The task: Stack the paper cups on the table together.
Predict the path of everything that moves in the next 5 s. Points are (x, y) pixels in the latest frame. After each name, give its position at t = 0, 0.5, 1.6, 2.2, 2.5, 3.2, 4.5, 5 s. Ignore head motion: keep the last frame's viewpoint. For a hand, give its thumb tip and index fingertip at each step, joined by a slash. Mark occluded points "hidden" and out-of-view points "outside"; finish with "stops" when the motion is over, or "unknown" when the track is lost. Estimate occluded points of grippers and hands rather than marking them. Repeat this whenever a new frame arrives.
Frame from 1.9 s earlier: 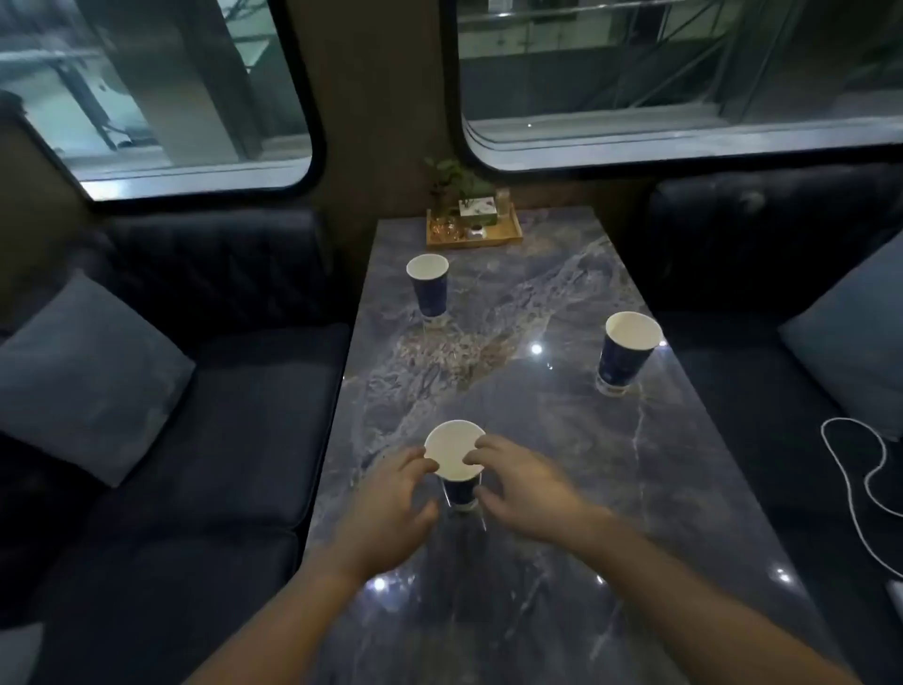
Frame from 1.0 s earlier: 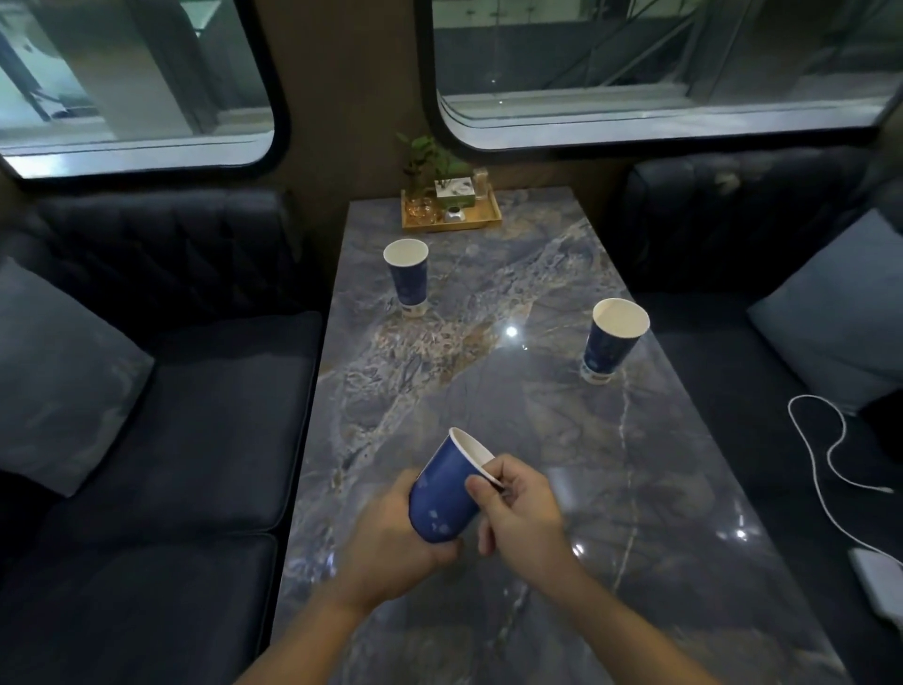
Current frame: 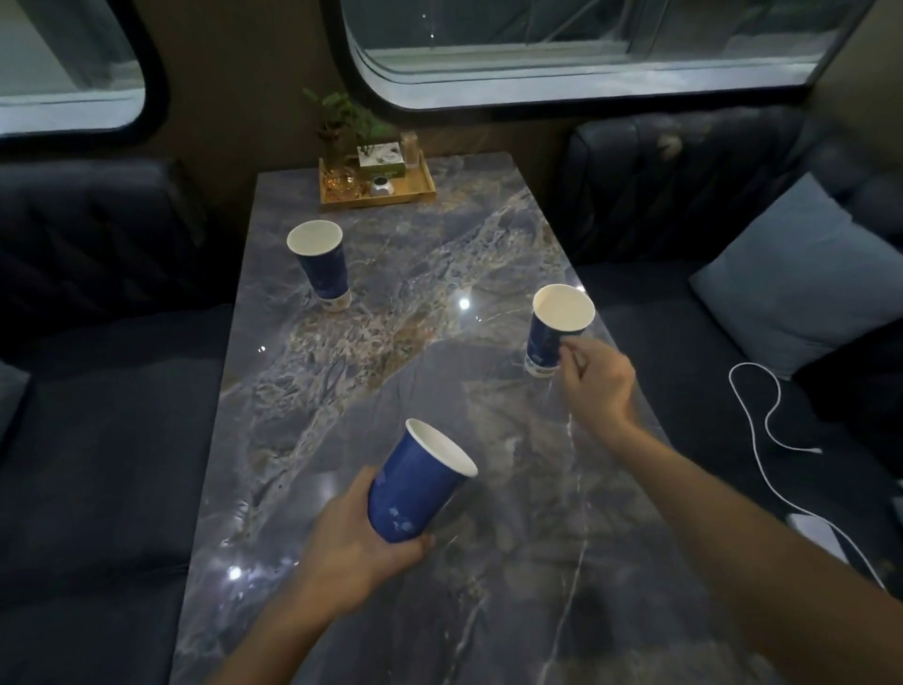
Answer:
blue paper cup: (419, 482) (406, 499) (313, 605) (334, 594) (342, 587) (314, 550) (246, 455) (225, 533)
blue paper cup: (556, 328) (563, 347) (398, 504) (339, 575) (326, 575) (289, 527) (230, 418) (205, 495)
blue paper cup: (322, 261) (322, 261) (322, 261) (322, 261) (322, 261) (322, 261) (313, 266) (295, 298)
left hand: (429, 550)/(401, 494) (421, 566)/(393, 499) outside/(298, 604) (354, 672)/(323, 587) (361, 661)/(330, 586) (341, 614)/(309, 553) (273, 489)/(236, 457) (261, 584)/(218, 543)
right hand: (569, 351)/(565, 346) (564, 368)/(567, 373) (465, 487)/(463, 483) (414, 516)/(399, 503) (369, 547)/(344, 515) (338, 517)/(320, 507) (323, 278)/(320, 273) (312, 312)/(316, 314)

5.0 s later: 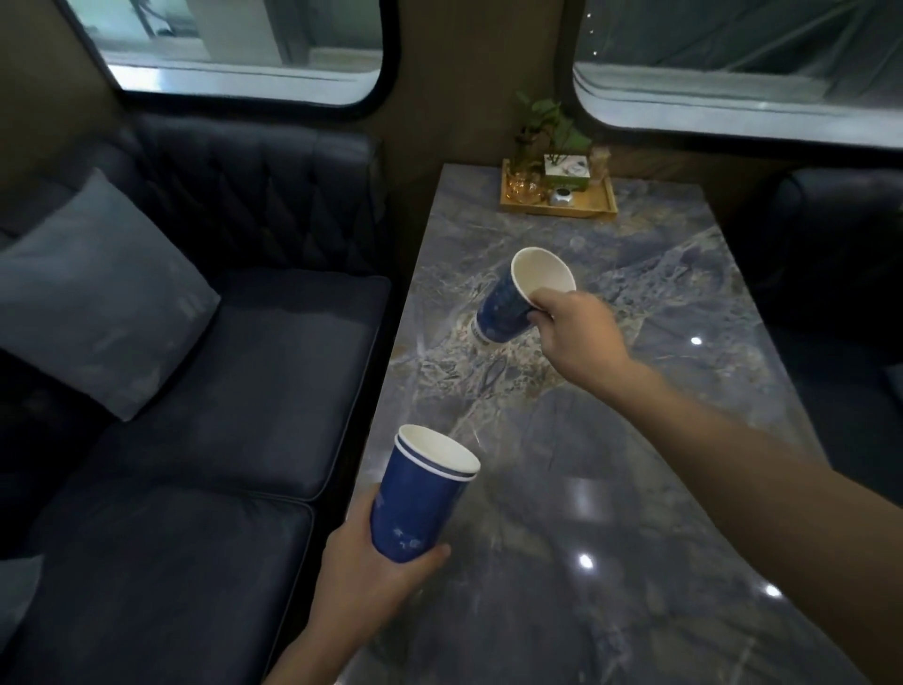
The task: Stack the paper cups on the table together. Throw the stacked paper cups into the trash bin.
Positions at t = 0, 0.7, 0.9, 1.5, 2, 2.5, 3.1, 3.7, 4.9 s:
blue paper cup: (420, 499) (417, 621) (424, 646) outside outside outside outside hidden hidden
blue paper cup: (433, 462) (437, 570) (445, 598) (497, 654) outside outside outside hidden hidden
blue paper cup: (519, 295) (532, 571) (560, 665) outside outside outside hidden hidden hidden
left hand: (446, 559)/(407, 505) outside/(403, 619) outside/(413, 639) outside/(455, 659) outside outside outside outside unknown
right hand: (535, 313)/(536, 315) (595, 487)/(580, 463) (619, 530)/(604, 498) (532, 673)/(518, 682) outside outside unknown

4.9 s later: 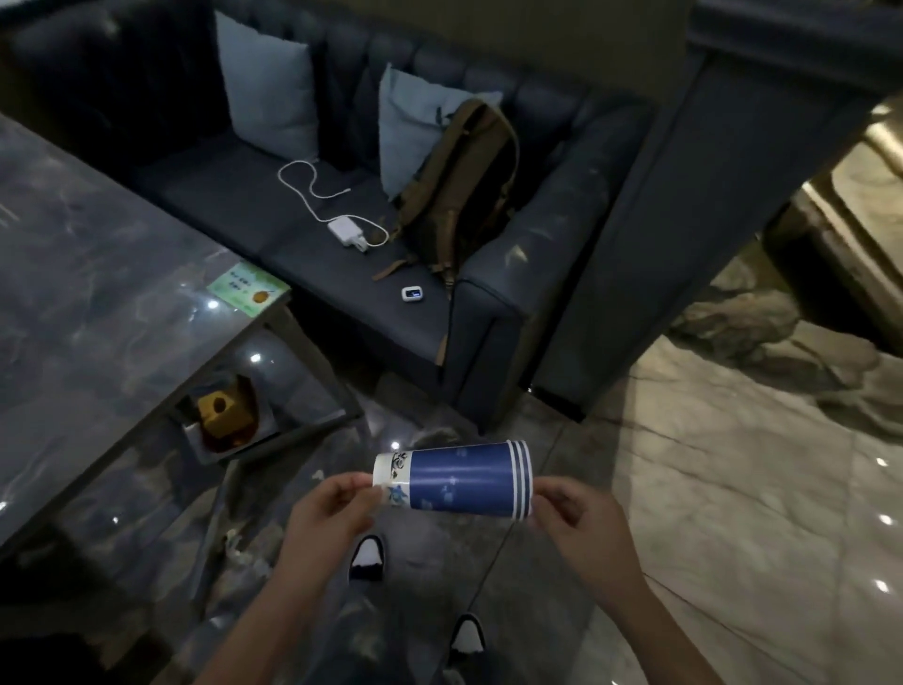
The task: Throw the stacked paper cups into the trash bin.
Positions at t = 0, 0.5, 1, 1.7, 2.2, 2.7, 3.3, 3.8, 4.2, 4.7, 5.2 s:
blue paper cup: (449, 479) (421, 445) (412, 431) (427, 448) (441, 462) (450, 459) (443, 464) (434, 468) (448, 472) stops
blue paper cup: (487, 479) (451, 454) (437, 444) (446, 458) (457, 470) (460, 466) (453, 468) (443, 472) (460, 474) stops
blue paper cup: (506, 479) (465, 455) (448, 445) (455, 458) (464, 471) (467, 467) (456, 467) (445, 472) (465, 474) stops
left hand: (377, 493)/(377, 483) (357, 433)/(361, 426) (356, 412)/(361, 405) (392, 432)/(393, 427) (407, 458)/(412, 443) (409, 472)/(423, 458) (404, 485)/(417, 467) (400, 485)/(411, 464) (392, 486)/(403, 465) (379, 471)/(384, 462) (323, 535)/(328, 534)
right hand: (538, 503)/(521, 486) (480, 467)/(472, 461) (459, 459)/(454, 452) (462, 465)/(455, 462) (471, 472)/(464, 471) (466, 466)/(462, 469) (452, 466)/(456, 469) (439, 472)/(443, 475) (444, 475)/(451, 477) (430, 468)/(434, 472) (384, 489)/(388, 489)

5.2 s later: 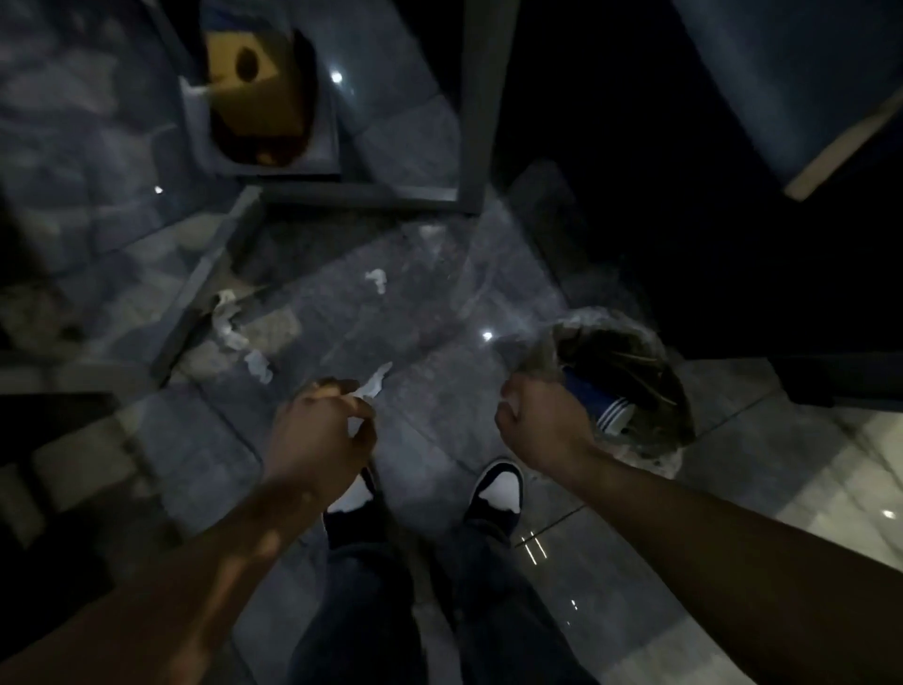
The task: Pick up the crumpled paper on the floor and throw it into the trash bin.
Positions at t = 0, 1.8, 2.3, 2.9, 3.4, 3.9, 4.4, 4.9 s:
crumpled white paper: (258, 366) (258, 366) (258, 366) (267, 376) (282, 370) hidden hidden hidden
crumpled white paper: (372, 383) (372, 383) (366, 385) (319, 351) (321, 323) (314, 350) (327, 304) hidden
left hand: (361, 431)/(370, 433) (228, 360)/(225, 343) (229, 368)/(226, 347) (265, 392)/(275, 362) (278, 346)/(275, 363) (318, 312)/(340, 338) (314, 299)/(322, 318) (306, 308)/(313, 322)
right hand: (504, 399)/(508, 397) (362, 380)/(356, 376) (400, 386)/(367, 384) (323, 377)/(317, 357) (361, 340)/(324, 328) (356, 346)/(314, 347) (386, 292)/(356, 270) (398, 305)/(365, 279)

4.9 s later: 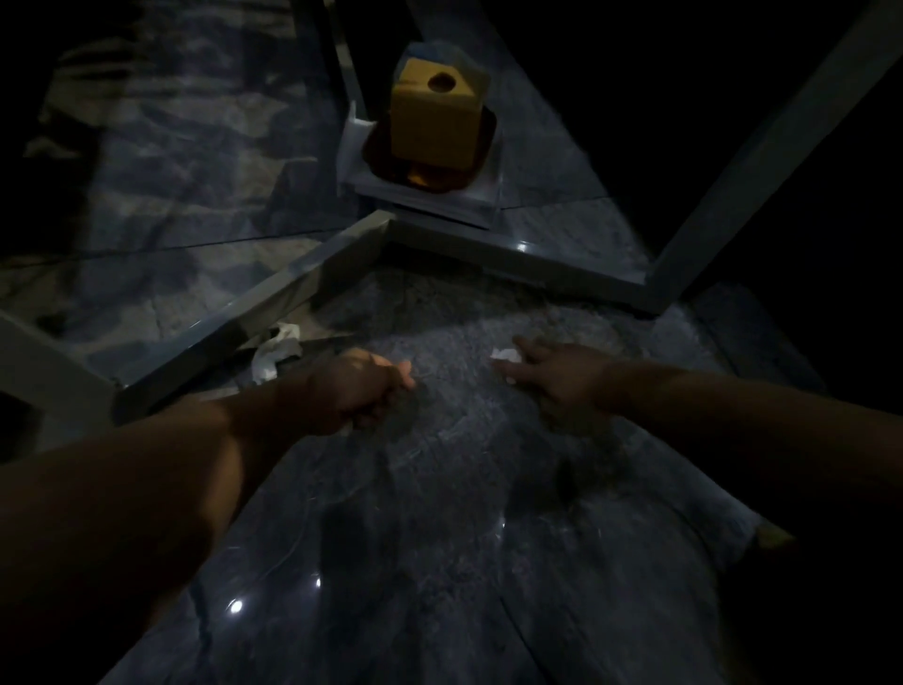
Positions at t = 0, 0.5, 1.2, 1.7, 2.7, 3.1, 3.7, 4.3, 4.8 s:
long crumpled white paper: (275, 352) (275, 352) (275, 352) (279, 365) (439, 368) (475, 383) (493, 377) (528, 382) (542, 367)
crumpled white paper: hidden hidden (242, 437) hidden hidden hidden hidden (411, 400) (415, 369)
small crumpled white paper: (505, 357) (521, 368) hidden hidden hidden hidden hidden hidden hidden
left hand: (406, 365)/(411, 388) (372, 350)/(375, 386) (245, 419)/(228, 447) (276, 428)/(288, 375) (388, 393)/(399, 378) (461, 372)/(475, 353) (499, 388)/(464, 364) (443, 331)/(451, 364) (427, 316)/(445, 366)
right hand: (533, 405)/(493, 356) (523, 384)/(519, 366) (469, 365)/(473, 365) (427, 383)/(427, 381) (450, 291)/(438, 346) (469, 292)/(419, 366) (454, 328)/(446, 366) (490, 348)/(490, 381) (510, 328)/(531, 367)

